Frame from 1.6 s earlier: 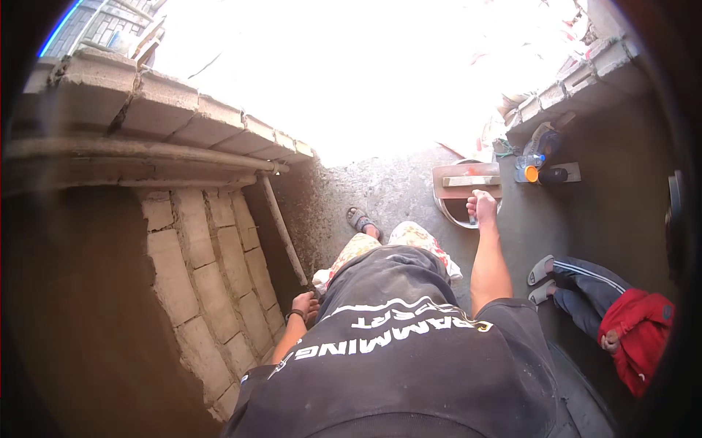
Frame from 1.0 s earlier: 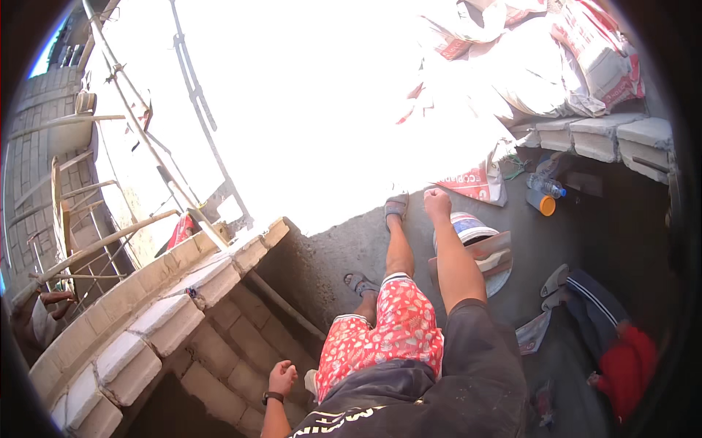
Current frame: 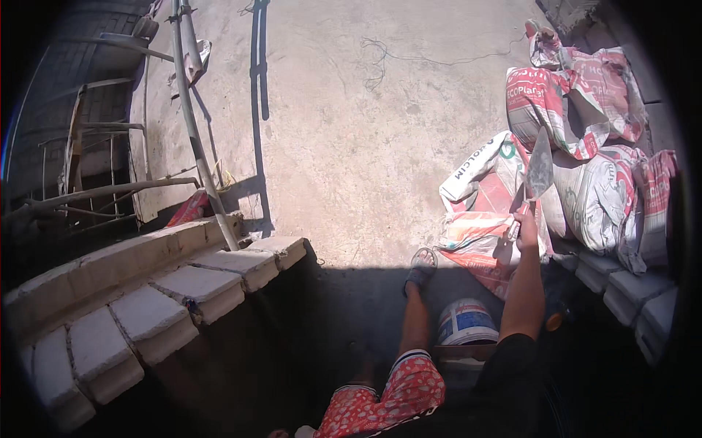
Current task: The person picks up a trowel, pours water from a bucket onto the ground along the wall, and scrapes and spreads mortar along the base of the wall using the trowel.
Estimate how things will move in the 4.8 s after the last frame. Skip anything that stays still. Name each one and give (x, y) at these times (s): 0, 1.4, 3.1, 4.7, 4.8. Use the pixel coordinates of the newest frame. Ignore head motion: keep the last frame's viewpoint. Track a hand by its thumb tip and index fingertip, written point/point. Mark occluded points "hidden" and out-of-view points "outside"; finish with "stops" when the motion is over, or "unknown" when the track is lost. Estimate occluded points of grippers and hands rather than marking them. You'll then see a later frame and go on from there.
pointed metal trowel: (539, 169) hidden hidden outside outside
left hand: (284, 431)/(286, 434) (465, 433)/(467, 426) outside outside outside
right hand: (516, 213)/(518, 210) (361, 379)/(366, 372) outside outside outside

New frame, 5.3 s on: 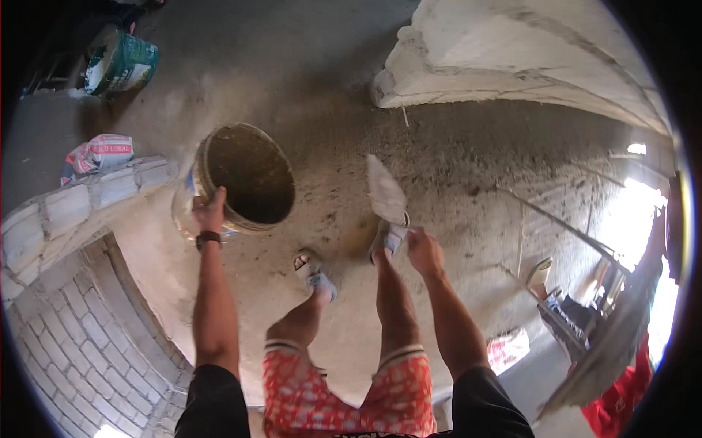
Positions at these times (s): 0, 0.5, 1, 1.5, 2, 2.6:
pointed metal trowel: (387, 195) (367, 139) (344, 178) (416, 146) (427, 148) (484, 250)
mortar-stained plastic bucket: (237, 183) (301, 161) (275, 174) (267, 177) (270, 177) (256, 175)
left hand: (222, 186)/(213, 195) (230, 157)/(216, 172) (235, 144)/(211, 154) (237, 143)/(214, 157) (235, 140)/(211, 154) (240, 123)/(218, 136)
right hand: (410, 236)/(412, 233) (390, 167)/(387, 176) (380, 194)/(385, 196) (419, 179)/(419, 186) (436, 164)/(438, 169) (470, 286)/(469, 290)

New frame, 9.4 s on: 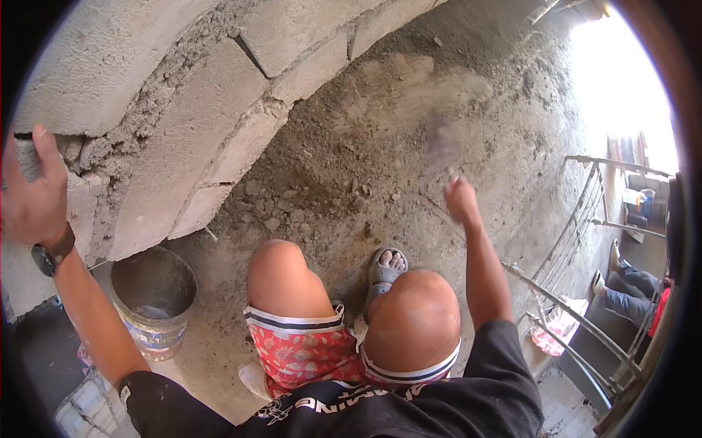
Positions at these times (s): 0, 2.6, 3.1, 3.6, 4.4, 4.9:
pointed metal trowel: (442, 146) (569, 170) (568, 132) (472, 71) (471, 54) (449, 56)
right hand: (441, 185)/(443, 193) (548, 176)/(549, 180) (550, 143)/(549, 146) (488, 105)/(486, 102) (481, 77)/(482, 87) (473, 87)/(473, 99)

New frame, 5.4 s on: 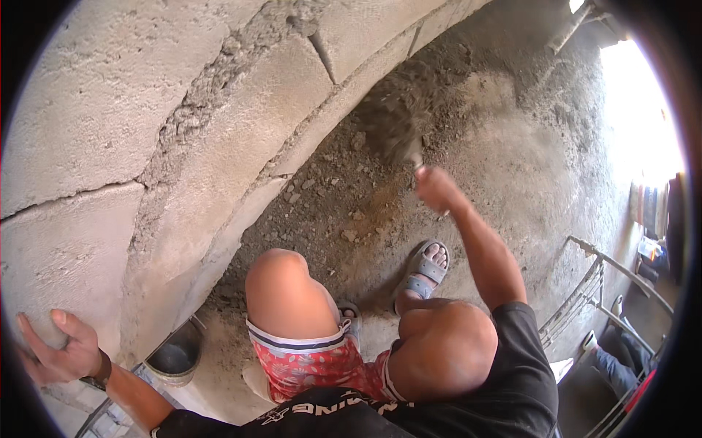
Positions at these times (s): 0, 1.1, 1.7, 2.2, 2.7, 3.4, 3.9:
pointed metal trowel: (407, 140) (360, 183) (410, 134) (461, 132) (393, 197) (408, 138) (332, 205)
right hand: (417, 176)/(420, 185) (389, 226)/(387, 225) (420, 179)/(426, 176) (465, 186)/(466, 189) (431, 229)/(431, 231) (421, 189)/(425, 185) (374, 241)/(375, 233)

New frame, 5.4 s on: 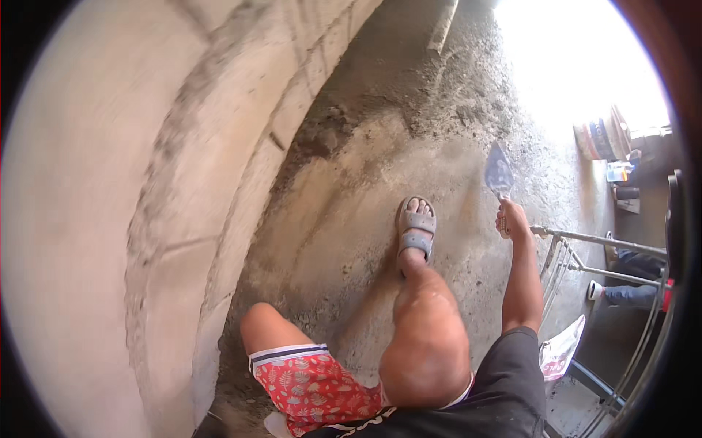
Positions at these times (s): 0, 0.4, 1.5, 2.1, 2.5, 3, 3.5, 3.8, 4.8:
pointed metal trowel: (499, 173) (518, 149) (342, 193) (390, 106) (346, 161) (376, 115) (358, 152) (459, 125) (331, 189)
right hand: (504, 199)/(501, 209) (519, 165)/(516, 173) (383, 195)/(387, 201) (405, 131)/(406, 137) (388, 189)/(388, 190) (396, 142)/(397, 145) (394, 188)/(389, 188) (459, 166)/(461, 161) (365, 218)/(361, 210)

